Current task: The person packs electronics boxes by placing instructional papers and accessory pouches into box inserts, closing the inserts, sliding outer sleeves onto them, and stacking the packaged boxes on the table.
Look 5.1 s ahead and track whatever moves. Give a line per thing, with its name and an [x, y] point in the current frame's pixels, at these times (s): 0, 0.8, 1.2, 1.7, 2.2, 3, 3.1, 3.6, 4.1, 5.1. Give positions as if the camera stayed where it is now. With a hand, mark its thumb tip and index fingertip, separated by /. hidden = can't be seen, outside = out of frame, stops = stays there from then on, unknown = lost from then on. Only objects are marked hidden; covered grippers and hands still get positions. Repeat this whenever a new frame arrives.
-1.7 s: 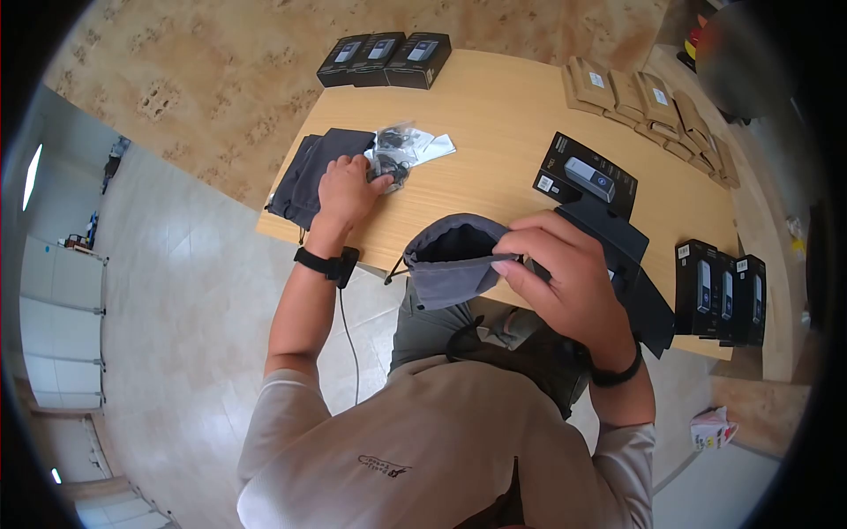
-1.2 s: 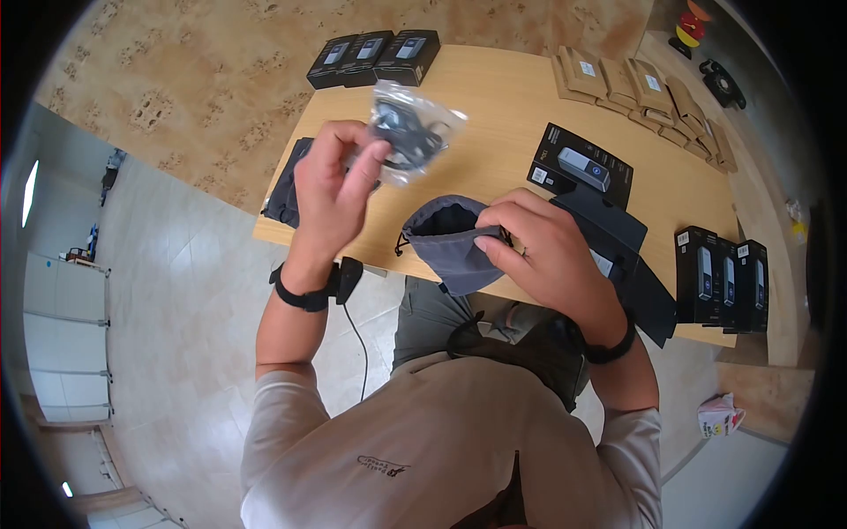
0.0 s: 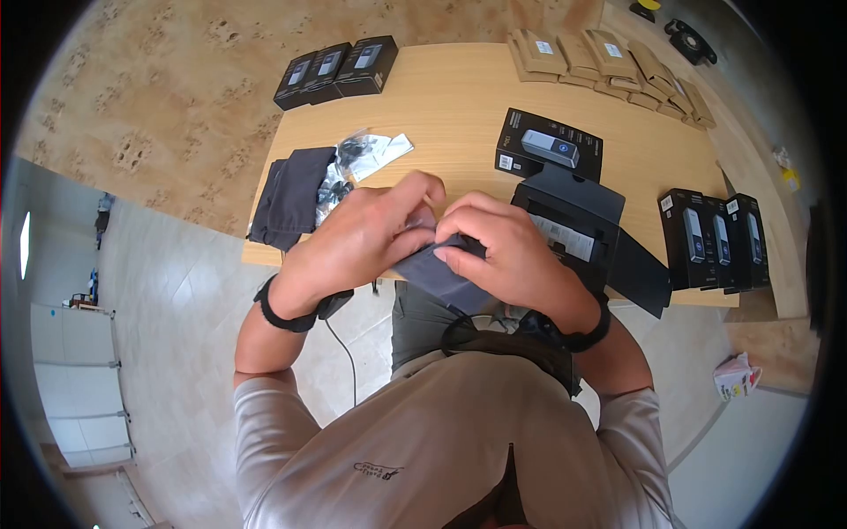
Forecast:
gray drawstring pouch: [443, 274] [453, 203] [437, 217] [457, 211] [507, 272] [499, 247] [508, 268] [575, 225] [567, 232] [560, 230]
black box insert with flaps: [565, 234] [565, 234] [565, 234] [565, 234] [565, 234] [565, 234] [565, 234] [575, 251] [566, 248] [564, 242]
left hand: [425, 240]/[432, 207] [426, 221]/[429, 195] [418, 209]/[417, 179] [442, 223]/[446, 197] [479, 270]/[490, 243] [480, 246]/[486, 222] [483, 260]/[491, 226] [549, 228]/[558, 211] [535, 233]/[545, 228] [523, 224]/[529, 199]
right hand: [445, 252]/[446, 236] [464, 214]/[468, 200] [476, 207]/[481, 194] [462, 245]/[459, 233] [509, 231]/[493, 214] [516, 256]/[505, 236] [532, 261]/[518, 247] [585, 251]/[594, 223] [575, 260]/[582, 248] [586, 253]/[596, 235]

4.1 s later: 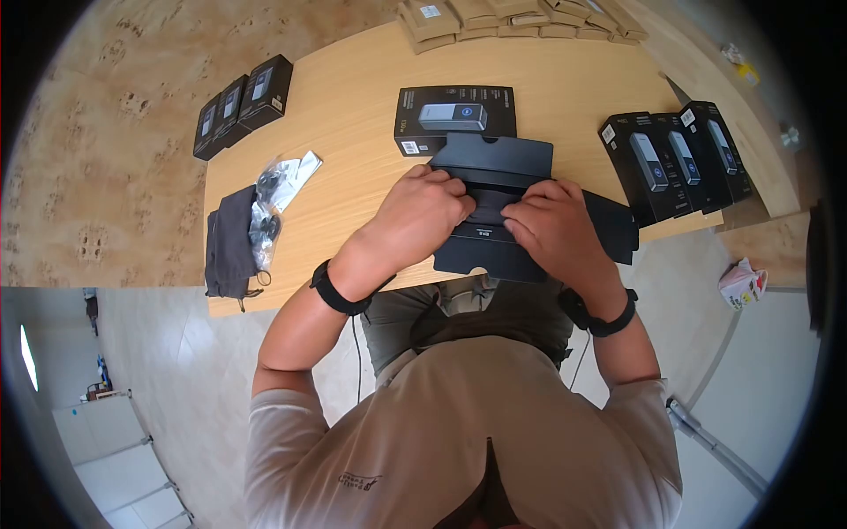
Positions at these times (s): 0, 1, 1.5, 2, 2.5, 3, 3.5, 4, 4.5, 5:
black box insert with flaps: [491, 222] [484, 218] [487, 215] [483, 218] [481, 218] [472, 206] [461, 201] [447, 204] [445, 208] [378, 237]
left hand: [452, 216]/[464, 207] [437, 210]/[436, 182] [448, 214]/[442, 166] [435, 219]/[440, 180] [419, 257]/[434, 207] [426, 226]/[429, 205] [423, 223]/[418, 194] [406, 237]/[394, 207] [411, 250]/[401, 214] [376, 290]/[352, 239]
right hand: [505, 232]/[510, 217] [514, 223]/[519, 199] [529, 232]/[532, 224] [544, 212]/[549, 198] [541, 223]/[533, 209] [554, 263]/[550, 245] [518, 238]/[530, 202] [511, 231]/[517, 208] [506, 232]/[511, 208] [483, 143]/[467, 78]

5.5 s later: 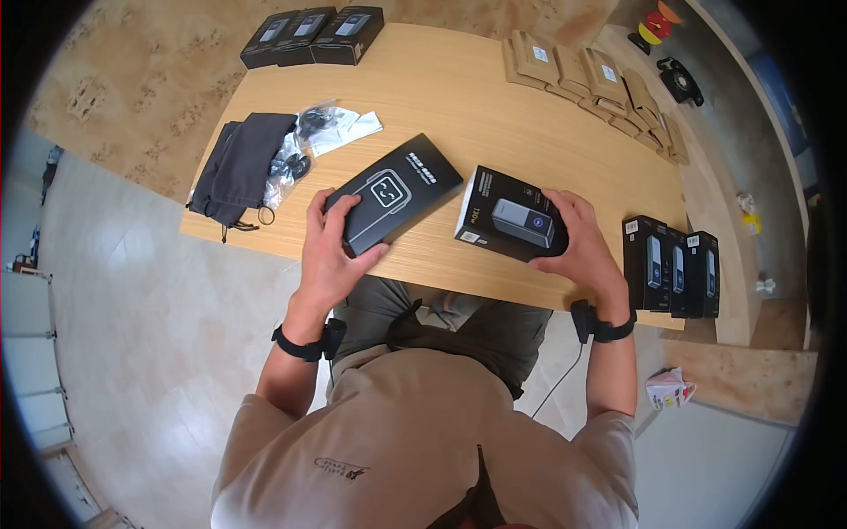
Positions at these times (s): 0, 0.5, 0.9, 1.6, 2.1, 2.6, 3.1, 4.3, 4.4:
black box insert with flaps: [392, 193] [405, 222] [409, 233] hidden hidden hidden hidden hidden hidden
black printed box sleeve: [513, 217] [514, 226] [498, 238] [446, 135] [264, 18] [271, 19] [265, 24] stops
black printed box sleeve: [647, 262] [647, 262] [647, 262] [647, 262] [647, 262] [647, 262] [647, 262] [473, 256] [472, 253]
left hand: [379, 249]/[354, 197] [372, 272]/[374, 213] [387, 281]/[392, 213] [405, 187]/[404, 130] [264, 31]/[239, 31] [272, 33]/[247, 29] [408, 196]/[425, 171] [437, 226]/[421, 230] [429, 223]/[415, 229]
right hand: [538, 266]/[545, 192] [537, 270]/[540, 202] [523, 280]/[523, 211] [532, 257]/[550, 219] [531, 257]/[541, 241] [532, 255]/[539, 239] [611, 270]/[636, 256] [487, 312]/[527, 257] [498, 312]/[538, 254]

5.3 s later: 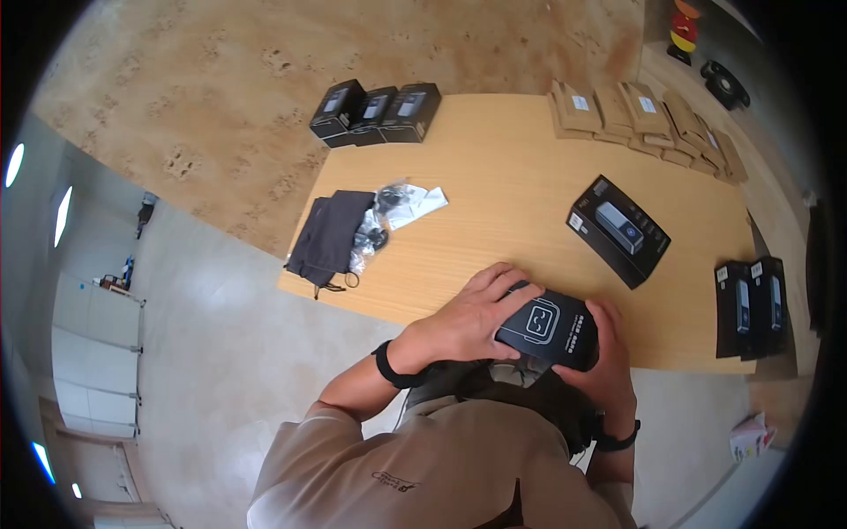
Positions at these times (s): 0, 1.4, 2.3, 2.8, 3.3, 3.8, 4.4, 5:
black box insert with flaps: [545, 327] [528, 314] [521, 306] [522, 309] [530, 301] [534, 299] [537, 300] [552, 307]
white folded instruction paper: [422, 206] [422, 206] [422, 206] [422, 206] [446, 213] [471, 244] [479, 239] [564, 284]
left hand: [508, 353]/[537, 287] [515, 297]/[520, 263] [503, 257]/[499, 243] [509, 258]/[506, 248] [453, 234]/[447, 220] [457, 245]/[467, 220] [470, 252]/[464, 237] [534, 283]/[543, 269]
right hand: [559, 367]/[589, 302] [608, 332]/[609, 323] [574, 322]/[570, 303] [532, 355]/[564, 290] [540, 347]/[572, 288] [543, 347]/[573, 289] [544, 348]/[573, 291] [542, 340]/[593, 278]

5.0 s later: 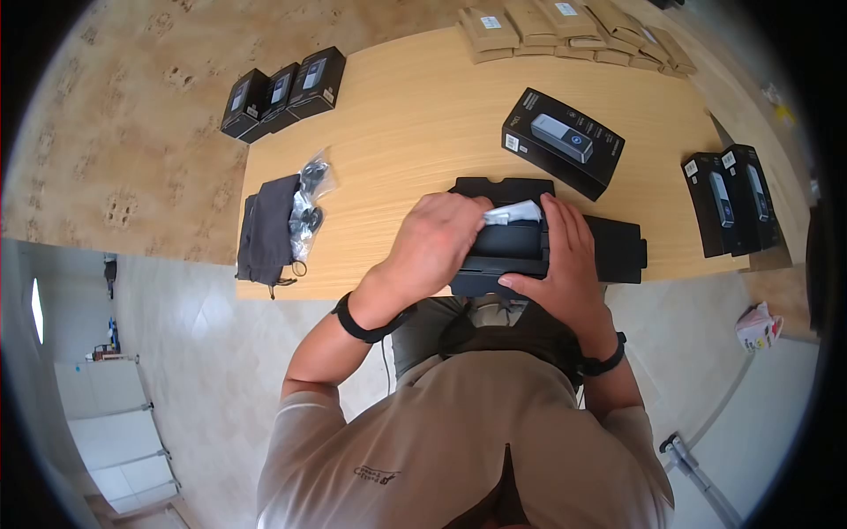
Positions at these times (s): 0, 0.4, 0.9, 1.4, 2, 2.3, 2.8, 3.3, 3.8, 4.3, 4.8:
black box insert with flaps: [503, 242] [505, 240] [509, 239] [497, 238] [525, 220] [534, 225] stops
white folded instruction paper: [508, 213] [513, 235] [527, 237] [506, 243] [542, 249] stops
gray drawstring pouch: [274, 222] [274, 222] [274, 222] [274, 222] [272, 222] [275, 222] [259, 224] [373, 284] [390, 264] [396, 249] [395, 264]
clear bag of black accessories: [315, 173] [315, 173] [315, 173] [315, 173] [315, 173] [315, 173] [315, 173] [315, 173] [318, 170] [348, 206] [353, 230]
left hand: [476, 220]/[482, 202] [480, 239]/[496, 222] [500, 236]/[504, 212] [505, 269]/[498, 244] [267, 266]/[265, 240] [270, 266]/[267, 253] [245, 254]/[241, 248] [328, 243]/[329, 229] [303, 179]/[308, 177] [290, 193]/[292, 190] [314, 206]/[313, 205]
right hand: [506, 279]/[545, 199] [507, 278]/[544, 199] [509, 278]/[540, 202] [509, 276]/[536, 205] [545, 259]/[572, 202] [519, 276]/[532, 224] [443, 312]/[432, 273] [398, 294]/[388, 284] [406, 275]/[408, 257] [408, 265]/[408, 228] [410, 270]/[414, 240]

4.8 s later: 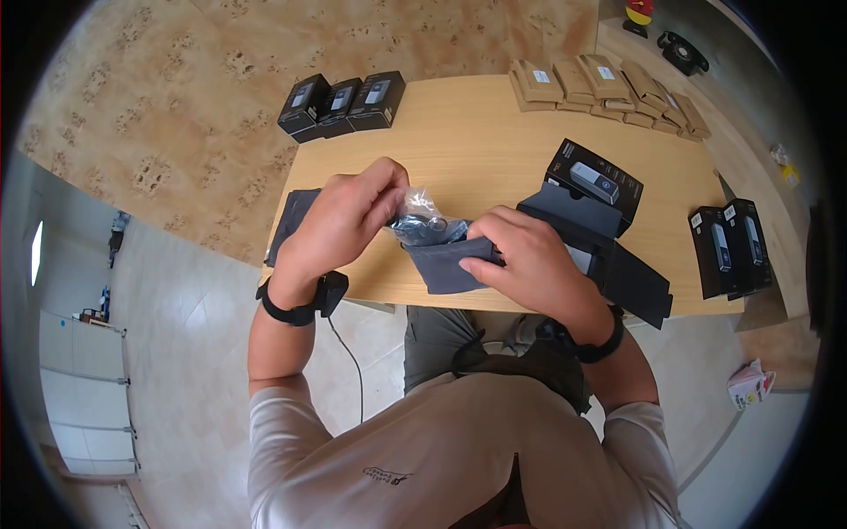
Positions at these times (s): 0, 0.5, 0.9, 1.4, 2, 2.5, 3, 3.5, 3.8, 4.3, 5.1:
black box insert with flaps: [572, 246] [572, 246] [572, 246] [572, 246] [572, 246] [572, 246] [572, 246] [572, 246] [572, 246] [566, 262] [563, 267]
gray drawstring pouch: [449, 263] [452, 254] [463, 236] [472, 230] [481, 287] [502, 293] [492, 241] [520, 296] [562, 262] [567, 251] [565, 255]
clear bag of black accessories: [423, 224] [448, 228] hidden hidden hidden hidden hidden hidden hidden hidden hidden
left hand: [401, 193]/[400, 192] [432, 209]/[433, 199] [432, 260]/[430, 217] [458, 241]/[465, 229] [467, 267]/[475, 234] [474, 286]/[494, 255] [486, 259]/[485, 245] [509, 312]/[516, 268] [535, 270]/[541, 243] [550, 253]/[560, 241] [539, 260]/[541, 256]
right hand: [469, 264]/[477, 239] [466, 257]/[470, 225] [484, 237]/[489, 207] [484, 273]/[483, 243] [502, 270]/[488, 246] [506, 263]/[497, 244] [526, 256]/[508, 241] [544, 289]/[531, 268] [579, 275]/[573, 253] [580, 265]/[584, 248] [569, 280]/[574, 273]

